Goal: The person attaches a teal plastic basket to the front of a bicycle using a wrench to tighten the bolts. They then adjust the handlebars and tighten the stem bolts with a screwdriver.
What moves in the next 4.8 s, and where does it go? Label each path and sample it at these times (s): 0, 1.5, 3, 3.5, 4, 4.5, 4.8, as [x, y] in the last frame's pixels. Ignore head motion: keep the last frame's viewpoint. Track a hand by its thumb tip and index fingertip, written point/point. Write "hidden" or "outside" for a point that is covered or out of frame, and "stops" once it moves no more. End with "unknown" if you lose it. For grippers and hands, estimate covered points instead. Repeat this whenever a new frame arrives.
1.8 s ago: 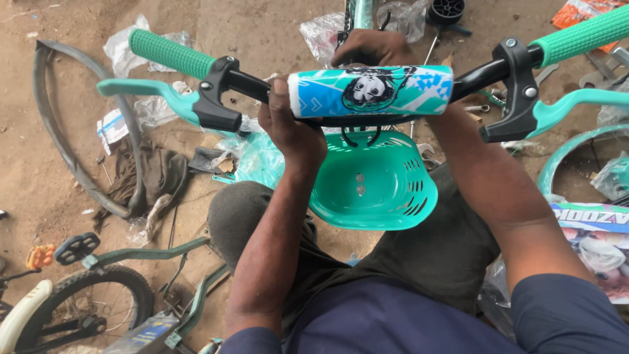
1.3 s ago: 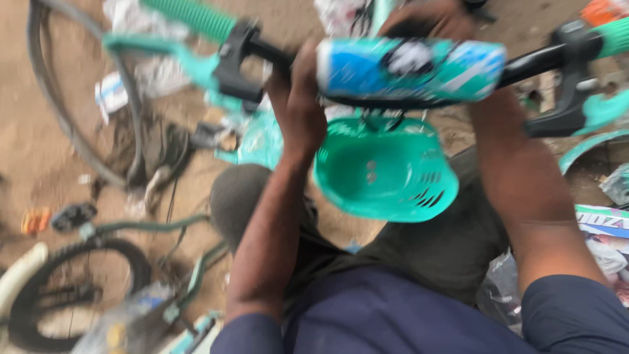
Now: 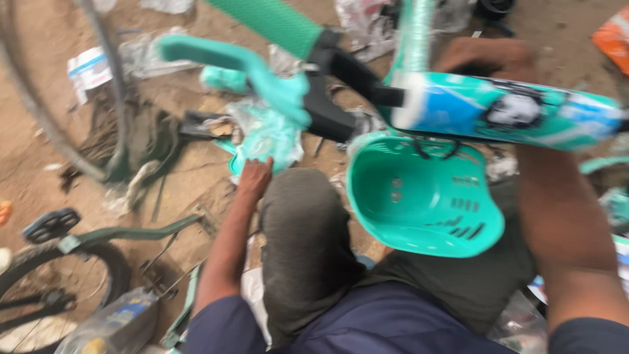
teal children's bicycle with basket: [432, 113] [398, 115] [342, 96] [363, 120] [383, 98] [393, 113] [394, 112]
left hand: [268, 174]/[270, 160] [333, 147]/[346, 134] unknown
right hand: [456, 94]/[450, 82] outside [508, 121]/[540, 111] [503, 130]/[520, 126] [379, 196]/[375, 185] [387, 178]/[389, 172] [383, 182]/[383, 173]

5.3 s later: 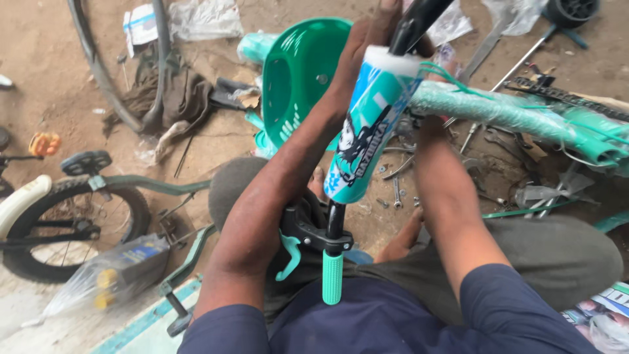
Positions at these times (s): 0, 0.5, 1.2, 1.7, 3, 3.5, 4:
teal children's bicycle with basket: [403, 98] [404, 93] [404, 101] [402, 101] [402, 96] [388, 92] [400, 94]
small steel wrench: hidden hidden hidden [407, 165] [425, 122] [404, 114] [380, 139]
left hand: [395, 11]/[422, 39] outside/[420, 37] [395, 3]/[421, 51] [379, 5]/[415, 59] [370, 5]/[411, 57] outside/[410, 51] [377, 5]/[407, 62]
right hand: [414, 58]/[410, 67] [375, 66]/[381, 59] [396, 186]/[402, 173] [416, 183]/[408, 169] [444, 132]/[435, 116] [436, 115]/[416, 108] [368, 161]/[363, 161]

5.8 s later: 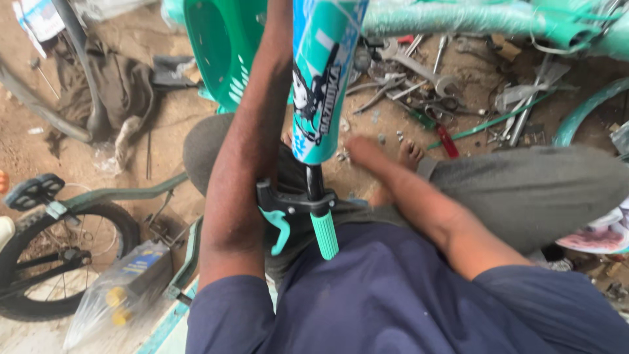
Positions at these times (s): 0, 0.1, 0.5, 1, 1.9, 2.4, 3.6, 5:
small steel wrench: hidden hidden [357, 123] [369, 48] outside [395, 89] [365, 105] [348, 87]
right hand: [351, 152]/[345, 146] [347, 160]/[347, 156] [363, 135]/[354, 127] [398, 53]/[386, 49] outside [400, 98]/[405, 98] [361, 115]/[353, 106] [355, 94]/[344, 94]

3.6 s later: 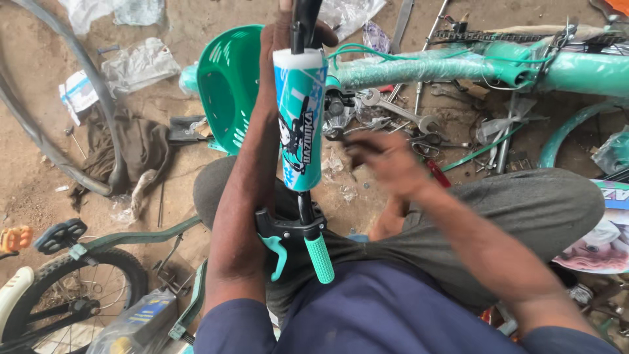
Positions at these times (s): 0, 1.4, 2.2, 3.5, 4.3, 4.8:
small steel wrench: [349, 143] [332, 128] [331, 125] [342, 103] [345, 100] [333, 128]
left hand: [297, 19]/[323, 32] [288, 8]/[328, 50] [304, 26]/[319, 29] [279, 41]/[314, 42] [270, 19]/[322, 44] [272, 26]/[323, 50]
right hand: [346, 151]/[339, 144] [338, 133]/[330, 135] [333, 138]/[325, 135] [364, 108]/[362, 108] [359, 105]/[351, 99] [332, 135]/[326, 139]

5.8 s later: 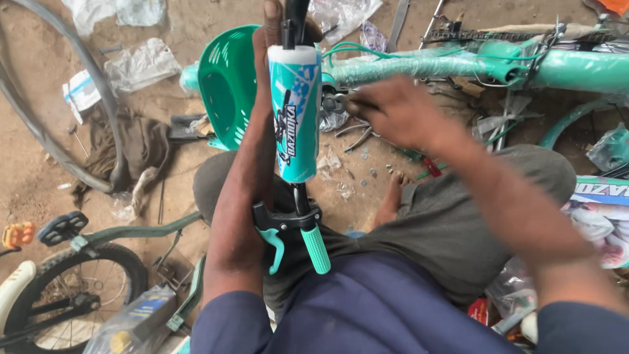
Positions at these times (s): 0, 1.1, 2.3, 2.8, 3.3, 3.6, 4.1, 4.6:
small steel wrench: [352, 104] [345, 97] [343, 132] [345, 103] [330, 135] [351, 106] [327, 124] [347, 113]
left hand: [269, 20]/[313, 50] [268, 11]/[314, 43] [266, 23]/[309, 44] [319, 55]/[298, 37] [317, 51]/[305, 42] [298, 24]/[318, 34] [327, 16]/[315, 16] [332, 29]/[308, 27]
right hand: [349, 115]/[349, 110] [349, 104]/[343, 99] [330, 122]/[332, 124] [346, 116]/[347, 113] [326, 142]/[321, 135] [357, 116]/[354, 109] [332, 114]/[325, 113] [335, 120]/[336, 123]

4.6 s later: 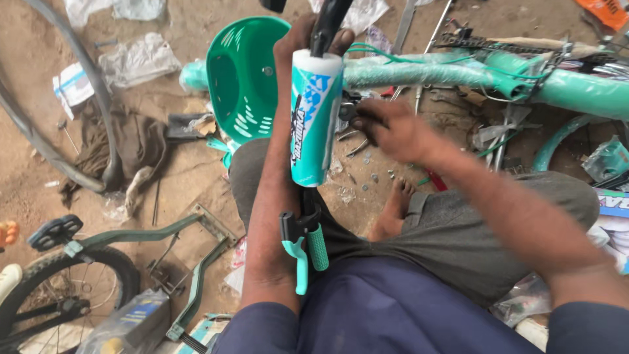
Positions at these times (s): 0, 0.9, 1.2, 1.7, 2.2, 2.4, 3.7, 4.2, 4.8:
teal children's bicycle with basket: [342, 75] [337, 72] [343, 74] [332, 64] [339, 69] [343, 69] [339, 70] stops
small steel wrench: [360, 118] [340, 118] [356, 119] [357, 120] [359, 120] [345, 123] [343, 127] [365, 95] [339, 119]
left hand: [351, 32]/[325, 29] [345, 24]/[320, 24] [345, 32]/[329, 25] [335, 20]/[320, 10] [343, 17]/[326, 19] [344, 24]/[322, 25] [341, 22]/[320, 18] [340, 17]/[327, 19] [337, 24]/[327, 24]
right hand: [347, 125]/[348, 127] [345, 119]/[340, 107] [352, 122]/[350, 118] [331, 172]/[327, 172] [356, 120]/[355, 124] [339, 123]/[335, 123] [354, 109]/[341, 110] [373, 103]/[373, 96] [331, 141]/[332, 132]

